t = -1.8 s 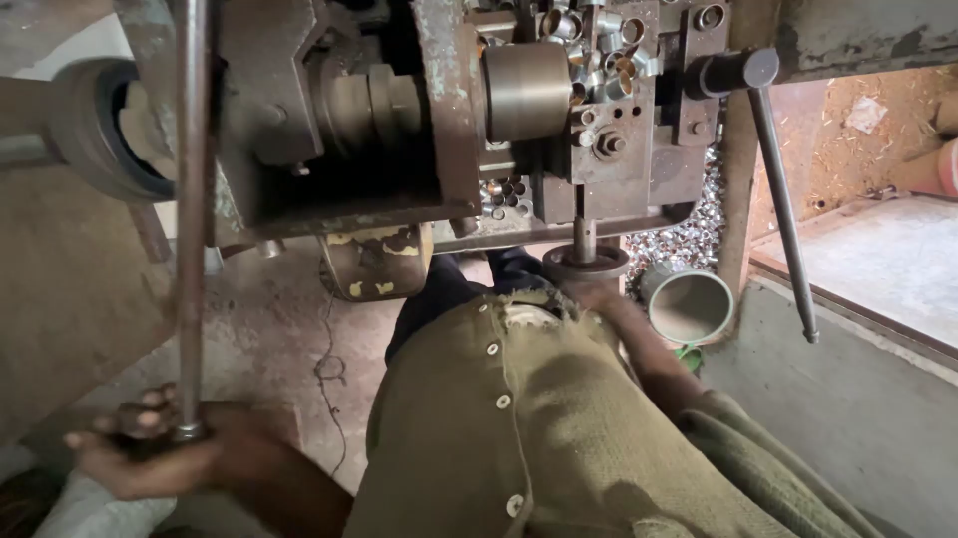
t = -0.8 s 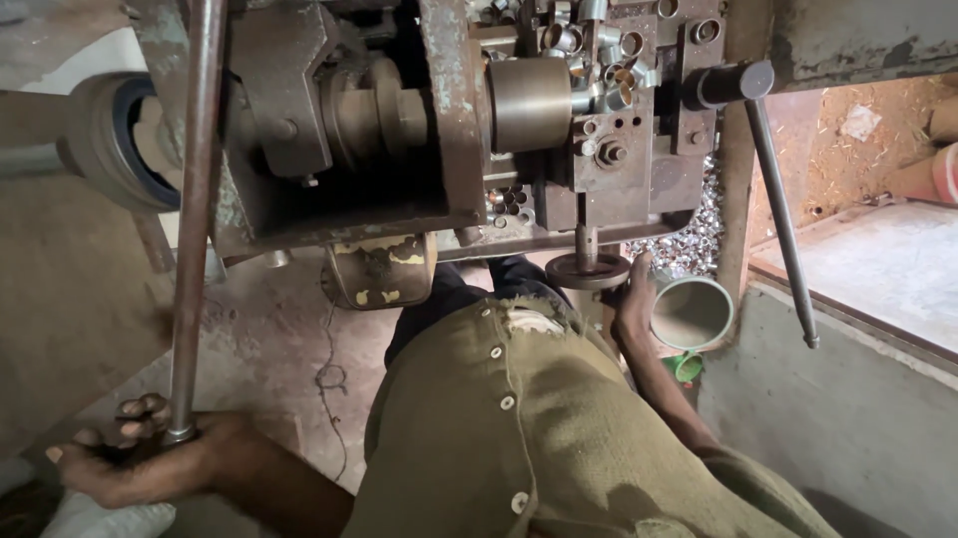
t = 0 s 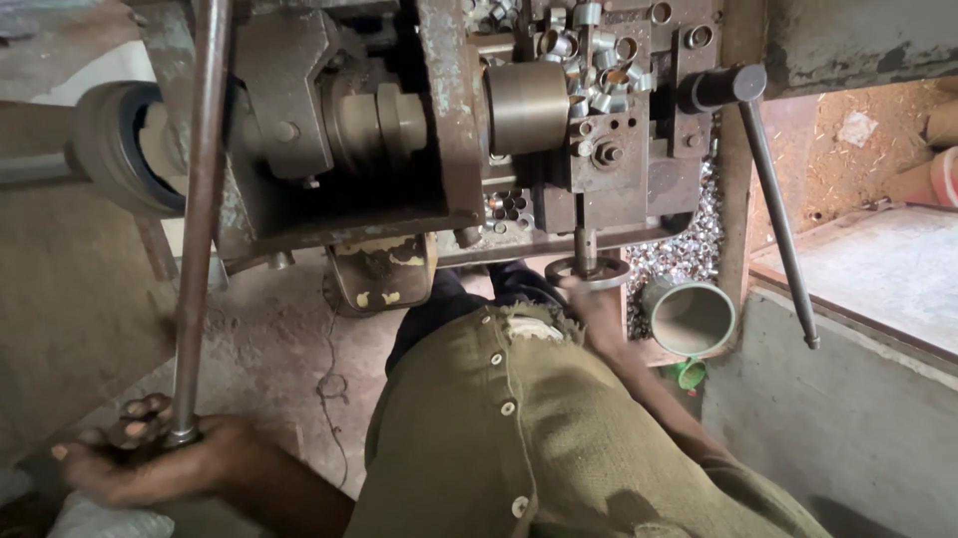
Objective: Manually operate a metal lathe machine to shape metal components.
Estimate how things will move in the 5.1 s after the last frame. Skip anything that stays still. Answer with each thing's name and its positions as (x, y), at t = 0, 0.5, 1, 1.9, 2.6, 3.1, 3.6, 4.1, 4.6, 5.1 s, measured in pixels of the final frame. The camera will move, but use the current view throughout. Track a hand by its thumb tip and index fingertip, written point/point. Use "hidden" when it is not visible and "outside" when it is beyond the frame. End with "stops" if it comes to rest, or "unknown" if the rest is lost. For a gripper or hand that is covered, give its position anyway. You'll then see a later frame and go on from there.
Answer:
left hand: (124, 460)/(72, 439) (144, 428)/(85, 445) (103, 439)/(58, 431) (89, 455)/(68, 427) (111, 442)/(68, 431) (76, 474)/(83, 421) (95, 486)/(46, 453) (101, 484)/(67, 441) (136, 443)/(76, 437) (153, 411)/(99, 426)
right hand: (573, 276)/(572, 283) (564, 308)/(550, 297) (581, 300)/(576, 290) (654, 260)/(602, 266) (614, 284)/(604, 283) (552, 292)/(555, 292) (549, 300)/(549, 281) (654, 259)/(604, 270) (558, 280)/(556, 282) (547, 286)/(551, 279)

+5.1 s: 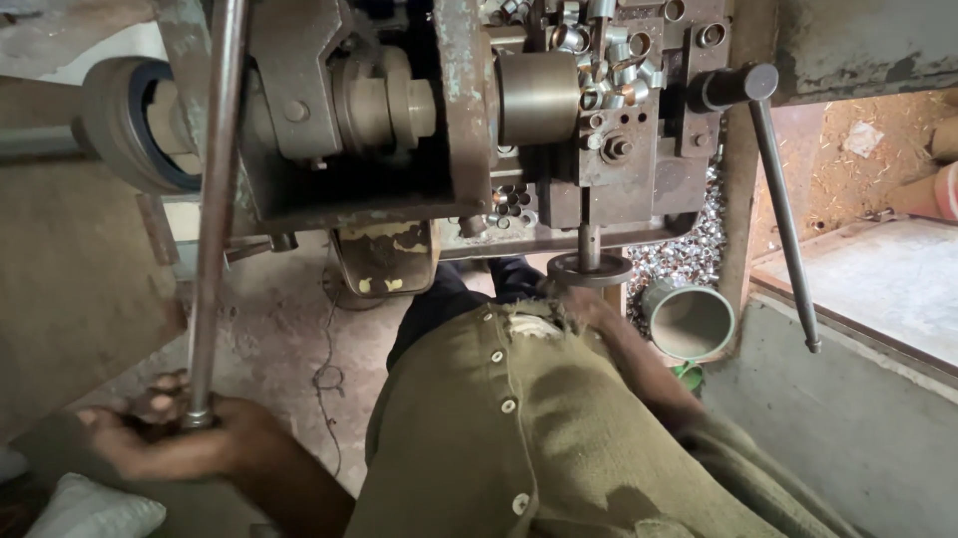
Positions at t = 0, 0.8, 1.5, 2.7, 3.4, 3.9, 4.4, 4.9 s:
left hand: (152, 399)/(98, 414) (99, 465)/(75, 418) (103, 469)/(79, 416) (234, 418)/(83, 436) (143, 414)/(80, 427) (93, 471)/(83, 422) (144, 404)/(86, 420) (161, 409)/(86, 437)
right hand: (549, 285)/(554, 277) (561, 290)/(559, 277) (654, 257)/(606, 263) (556, 305)/(556, 289) (654, 261)/(609, 263) (655, 257)/(603, 263) (614, 284)/(605, 291) (580, 284)/(562, 276)

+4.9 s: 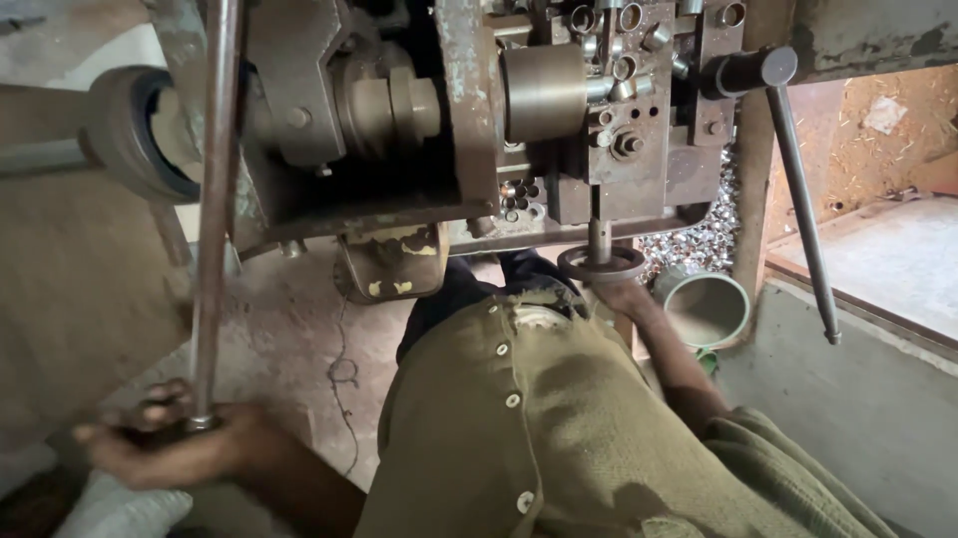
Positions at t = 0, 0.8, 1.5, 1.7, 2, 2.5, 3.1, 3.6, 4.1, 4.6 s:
left hand: (161, 409)/(88, 438) (90, 458)/(110, 410) (151, 445)/(91, 426) (169, 417)/(93, 436) (96, 456)/(109, 409) (189, 429)/(93, 430) (167, 451)/(94, 438) (113, 475)/(98, 414) (142, 465)/(91, 429) (180, 397)/(126, 430)
right hand: (585, 274)/(566, 266) (658, 250)/(613, 253) (646, 256)/(610, 272) (551, 271)/(558, 256) (612, 292)/(593, 301) (566, 278)/(557, 270) (627, 264)/(599, 268) (666, 247)/(620, 256) (547, 279)/(558, 280) (557, 271)/(562, 276)

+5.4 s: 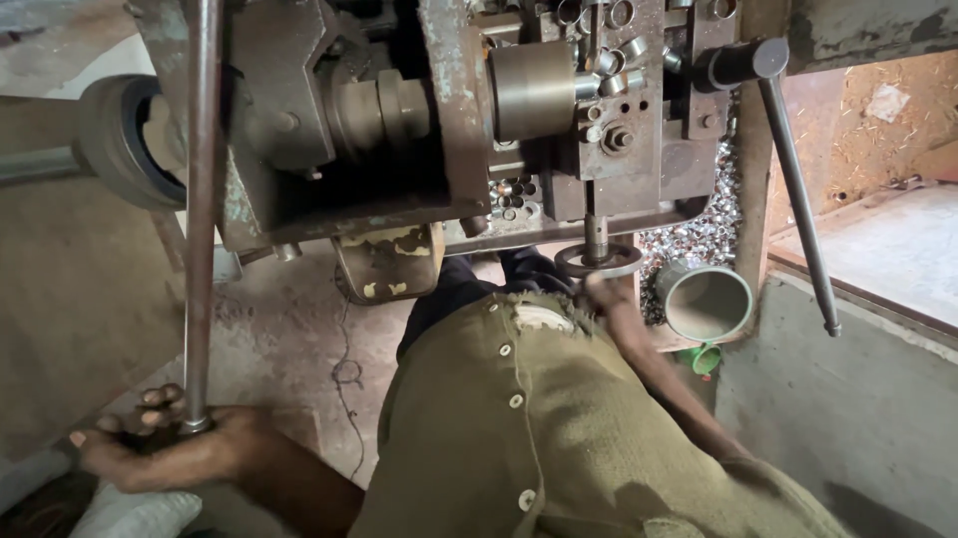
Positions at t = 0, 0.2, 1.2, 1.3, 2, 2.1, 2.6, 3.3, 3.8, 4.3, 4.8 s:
left hand: (168, 454)/(95, 436) (151, 462)/(92, 430) (115, 463)/(98, 417) (169, 420)/(97, 413) (169, 432)/(86, 427) (151, 434)/(86, 423) (141, 470)/(99, 419) (105, 468)/(104, 424) (150, 418)/(106, 422) (186, 394)/(133, 425) (185, 423)/(90, 427)
right hand: (595, 278)/(581, 269) (657, 252)/(618, 254) (549, 272)/(559, 259) (569, 261)/(566, 258) (566, 267)/(564, 267) (588, 276)/(585, 270) (627, 260)/(601, 264) (668, 242)/(620, 243) (613, 256)/(605, 258) (583, 257)/(570, 256) (584, 275)/(576, 266)

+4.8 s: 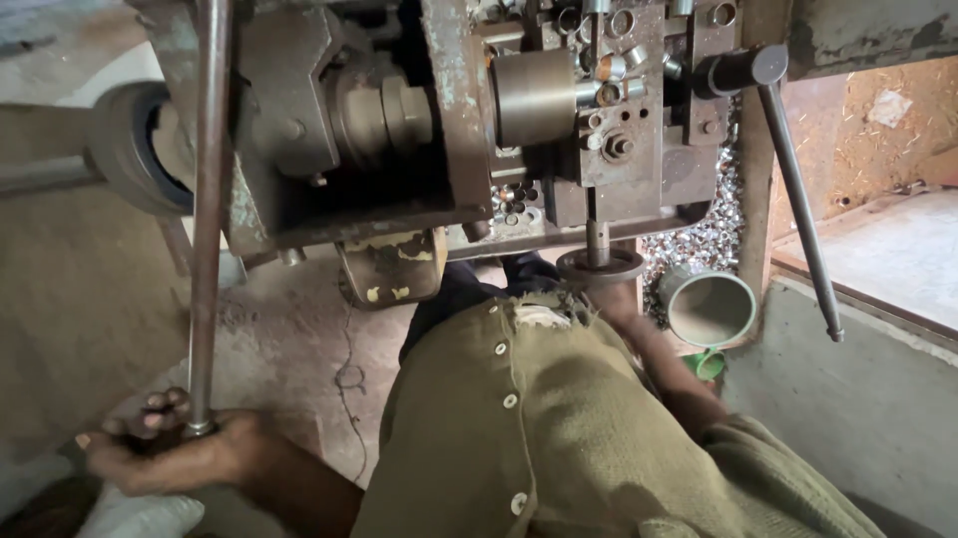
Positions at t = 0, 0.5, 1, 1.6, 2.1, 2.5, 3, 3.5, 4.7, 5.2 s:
left hand: (186, 429)/(92, 432) (163, 408)/(97, 449) (143, 438)/(102, 443) (118, 460)/(107, 432) (106, 469)/(91, 428) (113, 484)/(83, 438) (121, 479)/(96, 433) (95, 467)/(117, 431) (92, 468)/(99, 426) (94, 471)/(108, 426)
right hand: (583, 281)/(576, 272) (671, 248)/(624, 251) (664, 256)/(621, 266) (568, 295)/(571, 289) (583, 296)/(570, 285) (571, 290)/(566, 270) (669, 255)/(621, 263) (621, 265)/(600, 274) (604, 269)/(600, 253) (664, 253)/(618, 257)

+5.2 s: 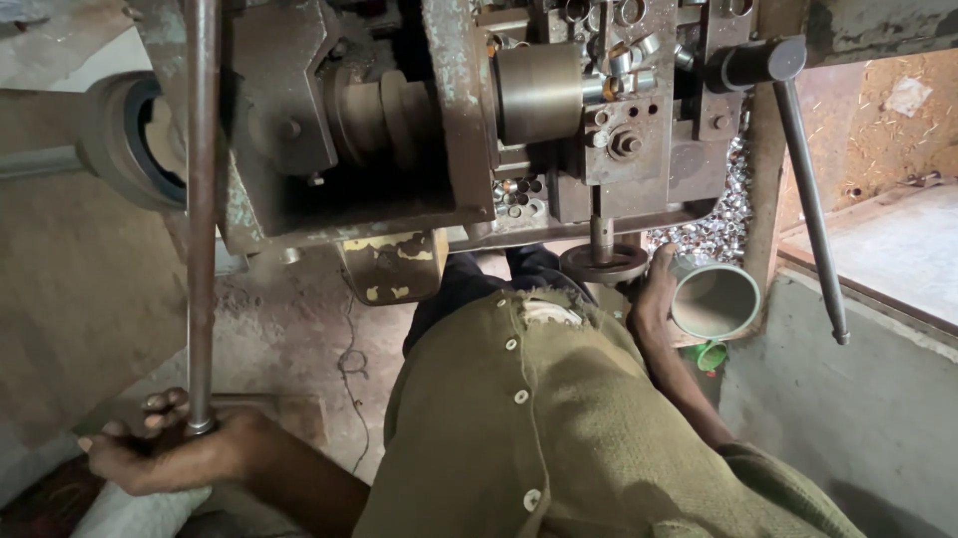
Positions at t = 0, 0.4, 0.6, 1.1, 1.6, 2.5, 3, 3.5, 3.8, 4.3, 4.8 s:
left hand: (97, 462)/(110, 417) (96, 461)/(111, 424) (99, 461)/(108, 424) (99, 455)/(112, 414) (181, 412)/(101, 440) (113, 479)/(95, 430) (144, 442)/(101, 427) (107, 447)/(112, 420) (186, 397)/(134, 415) (82, 449)/(107, 417) (173, 437)/(104, 430)
right hand: (674, 246)/(626, 249) (677, 246)/(628, 249) (678, 241)/(623, 250) (634, 264)/(625, 254) (573, 264)/(573, 263) (673, 244)/(623, 246) (629, 254)/(612, 259) (605, 290)/(597, 294) (586, 259)/(572, 252) (578, 283)/(575, 263) (679, 244)/(627, 246)

